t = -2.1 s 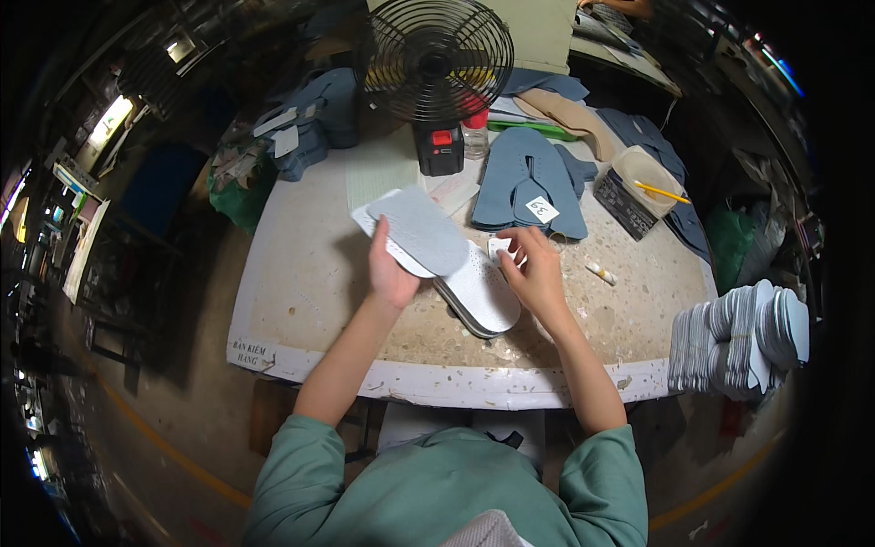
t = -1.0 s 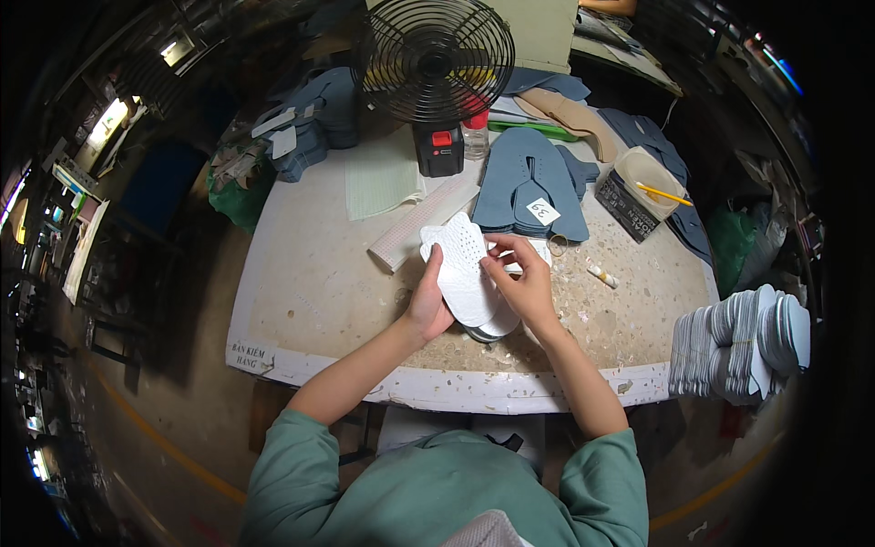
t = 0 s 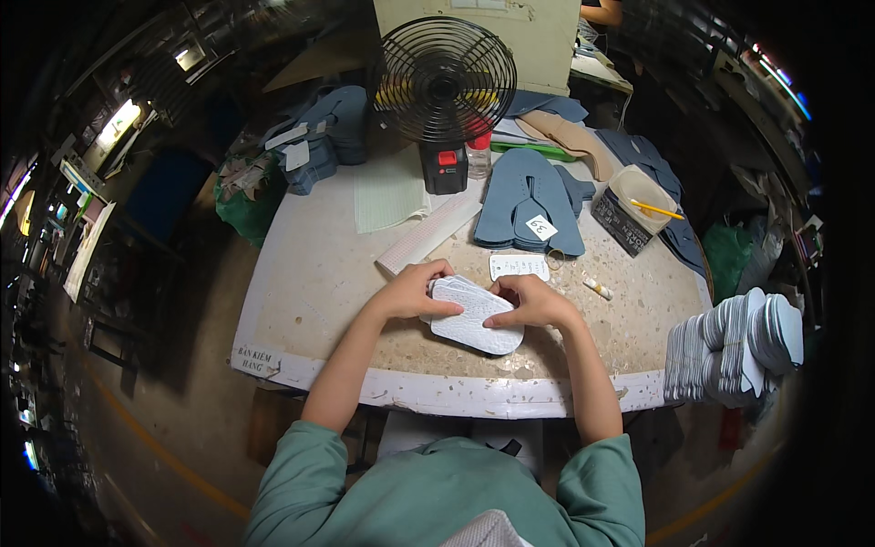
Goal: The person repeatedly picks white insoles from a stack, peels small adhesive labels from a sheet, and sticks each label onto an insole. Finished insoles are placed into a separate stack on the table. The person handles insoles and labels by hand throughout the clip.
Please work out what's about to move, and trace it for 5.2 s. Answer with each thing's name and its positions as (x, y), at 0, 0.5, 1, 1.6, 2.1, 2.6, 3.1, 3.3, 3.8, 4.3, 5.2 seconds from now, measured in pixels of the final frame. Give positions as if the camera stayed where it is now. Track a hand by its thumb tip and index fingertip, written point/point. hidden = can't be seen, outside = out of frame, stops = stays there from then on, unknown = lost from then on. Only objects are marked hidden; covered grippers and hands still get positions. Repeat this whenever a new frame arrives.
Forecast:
stack of white insoles: (473, 315) (463, 281) (474, 299) (467, 261) (467, 261) (467, 261) (467, 261) (467, 261) (467, 261) (467, 261) (478, 291)
pink adhesive label sheet: (429, 232) (429, 232) (429, 232) (428, 222) (495, 294) (497, 293) (501, 298) (505, 302) (515, 311) (521, 312) (420, 226)
left hand: (457, 314)/(452, 284) (452, 293)/(450, 263) (390, 233)/(380, 228) (403, 237)/(397, 233) (455, 276)/(458, 273) (457, 276)/(462, 272) (462, 280)/(467, 278) (464, 283)/(469, 281) (467, 287)/(473, 288) (469, 290)/(475, 294) (484, 326)/(482, 303)
right hand: (488, 325)/(488, 296) (498, 256)/(487, 238) (480, 262)/(481, 252) (524, 249)/(522, 231) (492, 274)/(491, 261) (493, 274)/(495, 266) (490, 279)/(488, 250) (485, 282)/(483, 248) (481, 289)/(477, 252) (479, 290)/(477, 251) (510, 303)/(516, 300)

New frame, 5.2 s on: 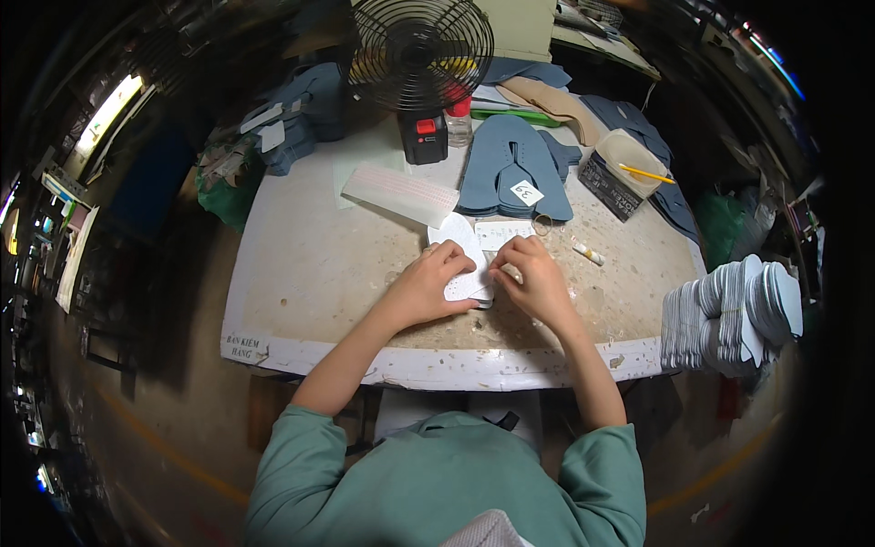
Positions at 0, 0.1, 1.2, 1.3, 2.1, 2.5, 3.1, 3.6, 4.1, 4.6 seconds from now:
left hand: (472, 296)/(469, 272) (471, 300)/(471, 272) (455, 284)/(466, 263) (458, 287)/(470, 266) (458, 289)/(463, 256) (471, 313)/(479, 269) (456, 287)/(466, 256) (450, 282)/(463, 261) (437, 263)/(451, 243) (441, 262)/(452, 250)
right hand: (498, 271)/(503, 268) (493, 276)/(498, 273) (491, 278)/(487, 238) (494, 272)/(487, 238) (501, 271)/(498, 240) (496, 270)/(496, 240) (473, 279)/(473, 266) (485, 283)/(486, 252) (465, 286)/(468, 270) (454, 285)/(455, 274)

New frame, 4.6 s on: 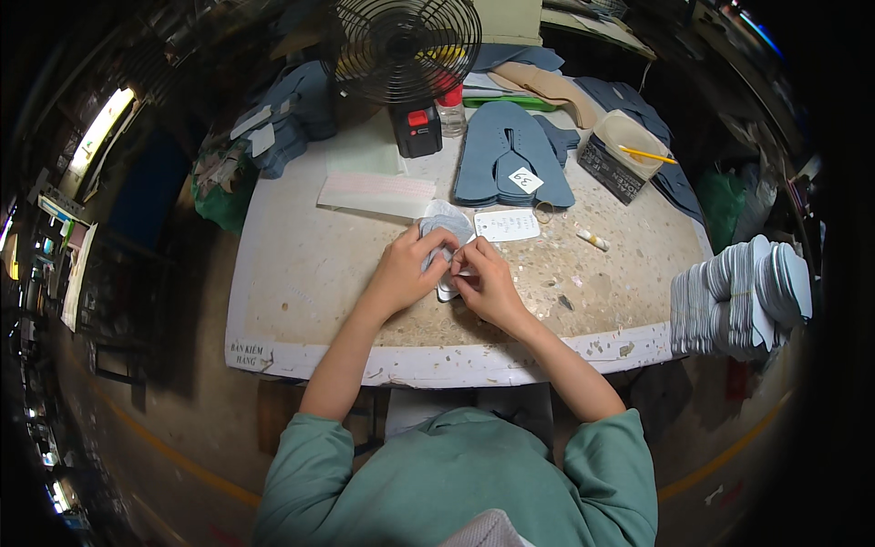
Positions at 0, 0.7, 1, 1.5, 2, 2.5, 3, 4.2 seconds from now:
left hand: (441, 257)/(452, 244) (446, 274)/(455, 249) (454, 288)/(467, 260) (419, 249)/(423, 228) (419, 247)/(421, 225) (454, 286)/(462, 232) (419, 222)/(414, 220) (426, 255)/(416, 224)
right hand: (457, 280)/(457, 268) (494, 260)/(505, 247) (481, 270)/(481, 260) (455, 279)/(461, 269) (444, 285)/(438, 280) (483, 242)/(480, 229) (447, 238)/(445, 217) (476, 223)/(464, 207)

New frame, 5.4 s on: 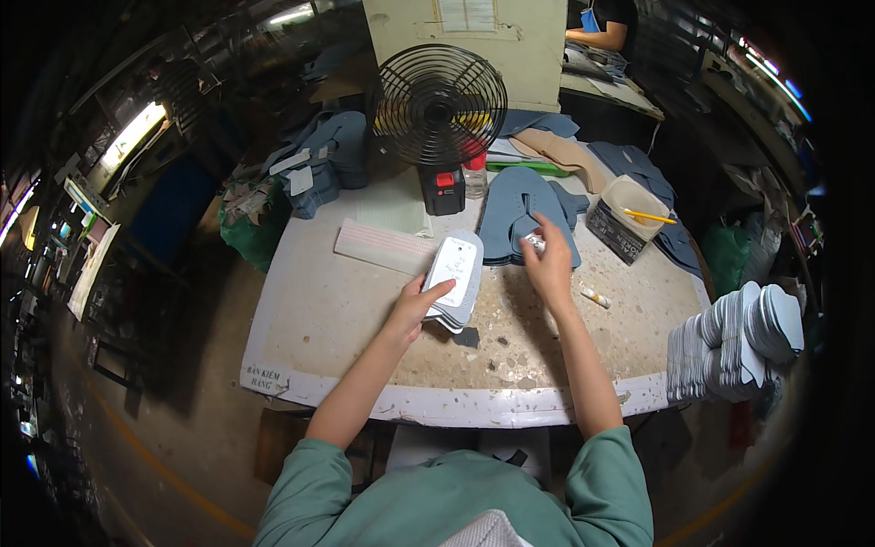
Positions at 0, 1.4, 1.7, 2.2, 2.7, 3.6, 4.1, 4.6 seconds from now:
stack of white insoles: (454, 280) (457, 282) (436, 260) (450, 267) (446, 271) (450, 273) (352, 245) (382, 244)
pink adhesive label sheet: (384, 246) (384, 246) (384, 246) (384, 246) (384, 246) (384, 246) (421, 251) (549, 133)
white handwritten tag: (451, 271) (450, 269) (422, 253) (436, 259) (430, 261) (438, 262) (325, 237) (352, 239)
rubber band: hidden hidden (548, 282) (493, 276) (488, 294) (449, 264) hidden hidden
left hand: (453, 282)/(449, 272) (452, 285)/(448, 269) (424, 267)/(433, 261) (437, 276)/(450, 269) (425, 280)/(447, 273) (425, 271)/(442, 262) (342, 248)/(357, 232) (371, 248)/(391, 236)
right hand: (523, 244)/(535, 216) (525, 252)/(528, 246) (556, 292)/(558, 287) (490, 281)/(490, 273) (487, 301)/(486, 306) (490, 252)/(489, 241) (475, 245)/(478, 241) (586, 158)/(583, 156)

